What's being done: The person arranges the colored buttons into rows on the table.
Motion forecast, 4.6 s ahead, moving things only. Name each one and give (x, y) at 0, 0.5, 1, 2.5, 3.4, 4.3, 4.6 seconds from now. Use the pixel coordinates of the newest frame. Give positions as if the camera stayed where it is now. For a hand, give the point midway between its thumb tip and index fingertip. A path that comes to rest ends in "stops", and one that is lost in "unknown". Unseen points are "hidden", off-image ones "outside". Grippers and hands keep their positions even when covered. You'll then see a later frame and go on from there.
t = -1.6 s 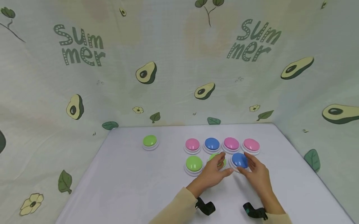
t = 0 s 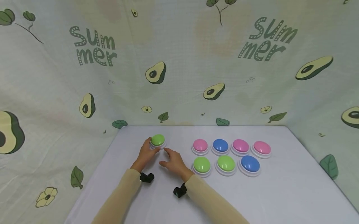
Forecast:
green button with white base: (158, 141) (158, 141) (159, 142) (163, 149) (193, 149) (248, 163) (263, 165)
left hand: (154, 144) (155, 142) (155, 146) (159, 153) (188, 154) (244, 170) (260, 174)
right hand: (162, 157) (161, 153) (163, 150) (166, 151) (198, 152) (254, 167) (269, 168)

